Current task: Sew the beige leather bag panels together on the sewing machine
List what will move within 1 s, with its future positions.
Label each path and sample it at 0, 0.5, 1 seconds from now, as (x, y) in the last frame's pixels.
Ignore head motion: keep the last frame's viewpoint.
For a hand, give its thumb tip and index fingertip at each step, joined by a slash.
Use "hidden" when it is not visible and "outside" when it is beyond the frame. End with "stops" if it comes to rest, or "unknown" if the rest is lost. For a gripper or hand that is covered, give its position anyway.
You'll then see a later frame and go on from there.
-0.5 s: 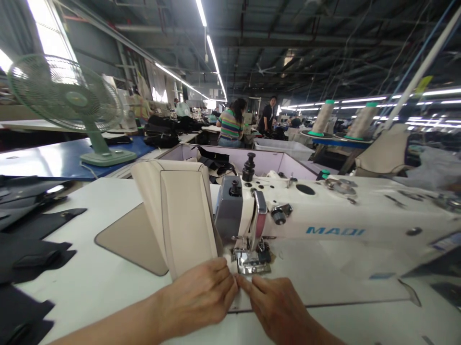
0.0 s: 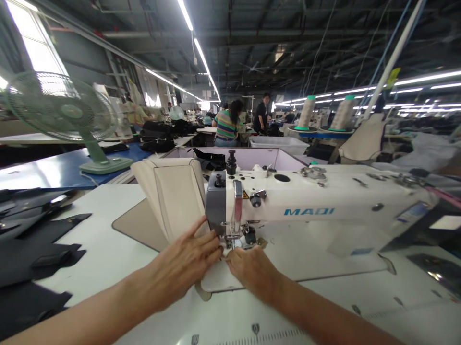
beige leather bag panel assembly: (176, 203) (148, 209) (160, 223)
left hand: (211, 269)/(224, 253) (197, 269)/(209, 261) (211, 272)/(217, 263)
right hand: (232, 257)/(233, 263) (235, 264)/(231, 272) (227, 278)/(226, 258)

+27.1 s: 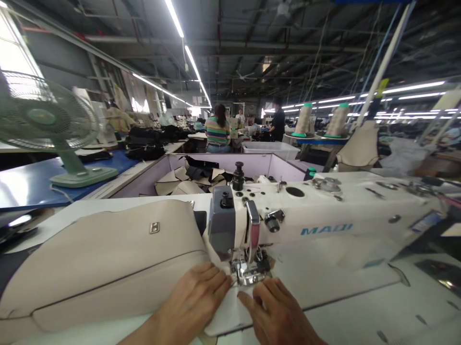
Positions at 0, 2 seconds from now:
beige leather bag panel assembly: (122, 264) (42, 328)
right hand: (257, 302)/(240, 297) (181, 299)/(145, 270)

